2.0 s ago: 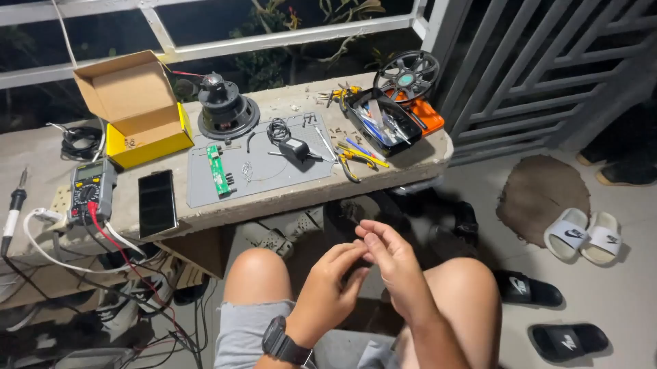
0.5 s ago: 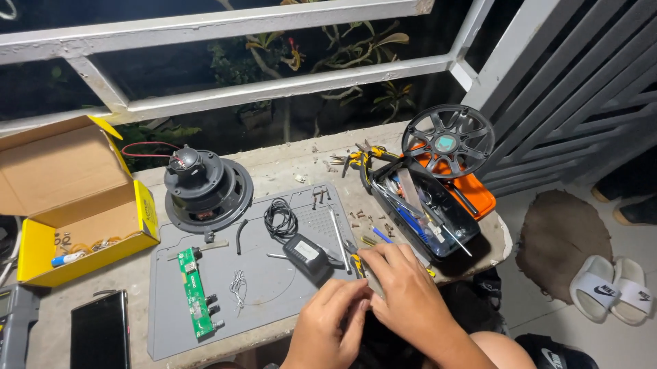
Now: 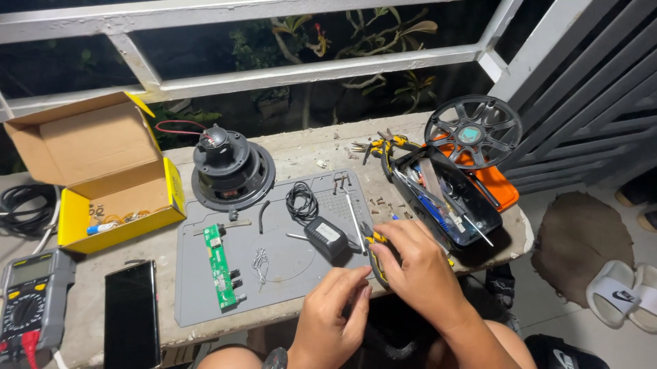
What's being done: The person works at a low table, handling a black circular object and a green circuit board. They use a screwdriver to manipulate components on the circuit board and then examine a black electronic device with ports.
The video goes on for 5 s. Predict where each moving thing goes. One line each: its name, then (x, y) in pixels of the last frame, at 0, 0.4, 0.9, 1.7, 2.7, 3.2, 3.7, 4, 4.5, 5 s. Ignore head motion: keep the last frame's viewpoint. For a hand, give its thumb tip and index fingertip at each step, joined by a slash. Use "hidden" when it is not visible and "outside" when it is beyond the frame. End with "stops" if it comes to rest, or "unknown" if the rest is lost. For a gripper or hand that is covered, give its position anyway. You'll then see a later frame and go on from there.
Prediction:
black speaker enclosure with round opening: (395, 323) (395, 323) (395, 323) (395, 323) (385, 323) (432, 325) (436, 329) (451, 335) (415, 318) (381, 311)
left hand: (365, 288)/(370, 270) (351, 291)/(356, 270) (334, 283)/(340, 260) (338, 321)/(337, 296) (253, 340)/(264, 323) (275, 327)/(287, 314) (307, 317)/(317, 305) (299, 314)/(312, 303) (290, 319)/(301, 308) (300, 313)/(304, 302)
right hand: (376, 246)/(374, 231) (370, 240)/(366, 230) (412, 225)/(400, 213) (438, 343)/(417, 326) (415, 312)/(445, 300) (472, 338)/(484, 329) (484, 342)/(492, 333) (506, 348)/(510, 337) (452, 331)/(477, 320) (406, 308)/(427, 302)

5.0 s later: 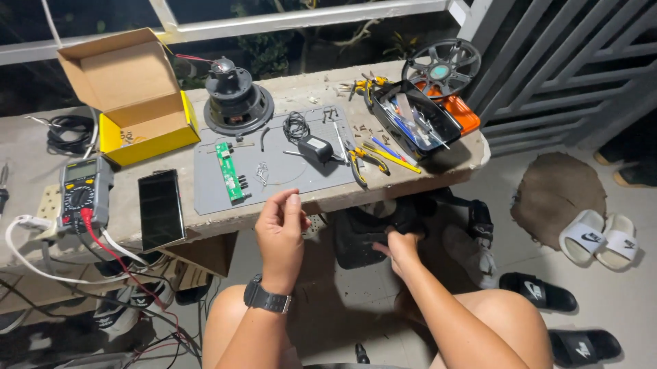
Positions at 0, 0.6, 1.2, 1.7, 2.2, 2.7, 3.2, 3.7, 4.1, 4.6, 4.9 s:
black speaker enclosure with round opening: (368, 234) (355, 234) (355, 234) (355, 234) (355, 234) (355, 234) (375, 227) (383, 245) (386, 257) (377, 252) (368, 252)
short black tube: (262, 138) (262, 138) (262, 138) (265, 132) (323, 174) (396, 227) (424, 252) (435, 266) (435, 252) (432, 242) (430, 240)
left hand: (293, 198)/(297, 192) (315, 188)/(311, 174) (270, 161)/(262, 147) (254, 152)/(261, 147) (341, 166)/(352, 154) (385, 245)/(384, 236) (352, 236)/(342, 248) (357, 271)/(340, 262) (356, 286)/(341, 267) (350, 271)/(329, 260) (336, 272)/(320, 261)
right hand: (388, 228)/(407, 227) (366, 249)/(366, 255) (321, 210)/(330, 217) (318, 190)/(317, 188) (382, 185)/(382, 154) (405, 229)/(403, 229) (435, 248)/(428, 250) (446, 268)/(437, 264) (444, 263)/(442, 256) (444, 252)/(442, 245) (442, 250)/(440, 241)

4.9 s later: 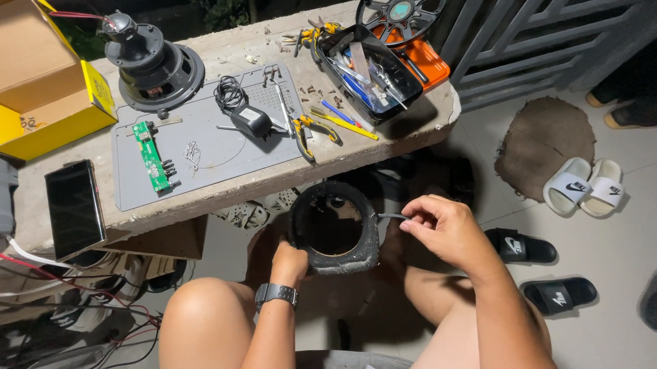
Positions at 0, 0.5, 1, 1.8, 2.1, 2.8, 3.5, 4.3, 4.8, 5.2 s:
black speaker enclosure with round opening: (335, 228) (320, 240) (330, 259) (329, 265) (322, 257) (302, 246) (303, 244) (309, 230) (334, 217) (337, 213)
short black tube: (392, 216) (368, 225) (345, 238) (335, 264) (332, 258) (310, 245) (299, 245) (306, 228) hidden hidden
left hand: (300, 252)/(286, 240) (291, 260)/(275, 247) (301, 279)/(288, 255) (304, 301)/(293, 269) (298, 295)/(281, 268) (282, 290)/(276, 266) (282, 286)/(278, 265) (289, 267)/(288, 252) (306, 238)/(307, 244) (312, 216)/(316, 232)
right hand: (406, 225)/(403, 216) (385, 230)/(381, 222) (362, 233)/(354, 226) (352, 261)/(348, 256) (347, 255)/(346, 250) (328, 239)/(321, 236) (317, 241)/(306, 238) (328, 229)/(320, 227) (337, 196)/(332, 195) (318, 162)/(314, 162)

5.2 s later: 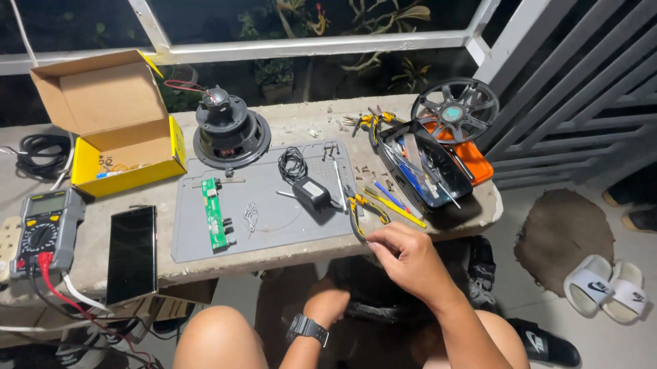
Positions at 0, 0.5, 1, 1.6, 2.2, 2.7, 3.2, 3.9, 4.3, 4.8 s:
black speaker enclosure with round opening: (372, 289) (378, 285) (384, 279) (380, 279) (378, 276) (371, 281) (363, 281) (388, 285) stops
left hand: (345, 286)/(346, 304) (369, 286)/(348, 294) (376, 298)/(364, 291) (371, 287)/(364, 276) (337, 298)/(354, 287) (326, 323)/(327, 329) (340, 326)/(329, 327) (363, 325)/(362, 323) (375, 313)/(380, 303) (375, 309)/(378, 297)
right hand: (371, 244)/(367, 243) (371, 213)/(364, 208) (367, 184)/(358, 171) (359, 129)/(359, 128) (426, 274)/(424, 266) (400, 273)/(398, 268) (387, 283)/(389, 289) (423, 217)/(420, 216) (407, 198)/(415, 209) (404, 193)/(405, 193)

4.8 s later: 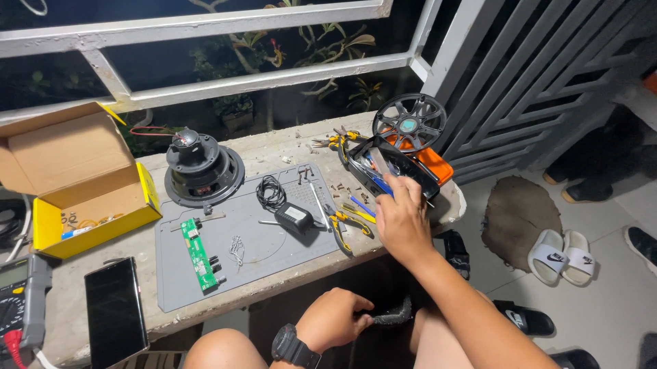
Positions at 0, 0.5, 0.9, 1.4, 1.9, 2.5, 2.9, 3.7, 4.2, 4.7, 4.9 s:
black speaker enclosure with round opening: (380, 295) (348, 299) stops
silver craft knife: (319, 206) (319, 206) (319, 206) (319, 206) (312, 175) (319, 238) (321, 239) (331, 248) (328, 287) (344, 290) (354, 293)
small clear plastic cap: hidden (330, 223) (315, 240) (285, 232) (285, 232) (285, 230) (294, 234) (309, 239) (307, 242) (338, 242) (340, 241)
small dark stick-shaped piece: hidden hidden hidden hidden hidden hidden hidden hidden hidden (392, 244) (363, 261)
left hand: (370, 320)/(371, 308) (315, 246)/(316, 226) (305, 240)/(304, 237) (280, 232)/(274, 226) (286, 233)/(286, 225) (281, 231)/(280, 223) (295, 235)/(294, 226) (312, 240)/(312, 231) (304, 240)/(321, 242) (351, 248)/(363, 243) (354, 245)/(364, 250)
right hand: (379, 205)/(380, 205) (331, 225)/(328, 218) (308, 245)/(304, 238) (329, 191)/(327, 189) (315, 183)/(316, 182) (328, 245)/(318, 234) (329, 245)/(320, 234) (329, 249)/(328, 230) (407, 178)/(407, 170) (391, 247)/(381, 233) (370, 263)/(367, 257)

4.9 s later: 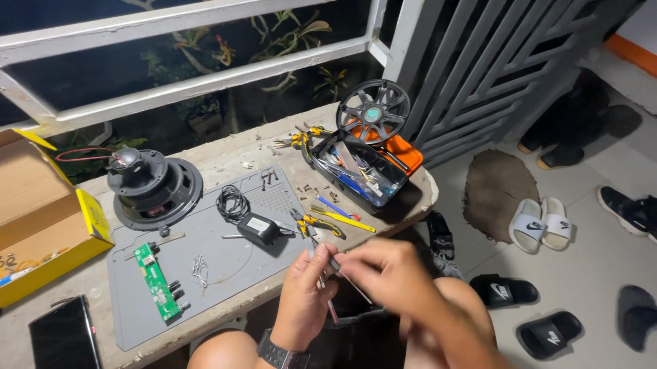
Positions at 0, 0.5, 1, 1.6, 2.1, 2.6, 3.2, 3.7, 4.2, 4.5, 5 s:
black plastic tool box: (358, 170) (355, 170) (326, 190) (249, 291) (234, 289) (235, 287) (230, 286) (229, 286) (326, 213) (368, 191) (378, 187)
black power adapter with coiled cord: (259, 229) (259, 229) (259, 229) (259, 229) (253, 227) (236, 186) (232, 216) stops
silver craft knife: (328, 299) (319, 291) (240, 335) hidden hidden (174, 325) (171, 324) (168, 326) hidden hidden hidden
screwdriver with black handle: (234, 237) (234, 237) (234, 237) (234, 237) (234, 237) (234, 237) (234, 237) (235, 234) (389, 164) (376, 188) (353, 231)
small dark stick-shaped piece: (335, 264) (313, 238) (226, 258) (207, 316) (190, 313) (191, 311) (186, 312) (182, 313) (282, 220) (337, 188) (285, 202)
left hand: (324, 248)/(336, 252) (324, 247)/(329, 245) (241, 263)/(242, 260) (224, 304)/(198, 290) (202, 304)/(175, 294) (203, 302)/(178, 290) (201, 300)/(177, 291) (198, 300)/(172, 291) (295, 219)/(277, 203) (349, 189)/(335, 183) (297, 197)/(312, 192)
right hand: (341, 267)/(338, 260) (401, 168)/(396, 170) (383, 191)/(379, 183) (302, 285)/(300, 283) (254, 239)/(250, 218) (242, 197)/(237, 180) (288, 233)/(292, 227) (277, 231)/(283, 227) (395, 185)/(389, 172) (398, 189)/(395, 177) (329, 224)/(322, 216)

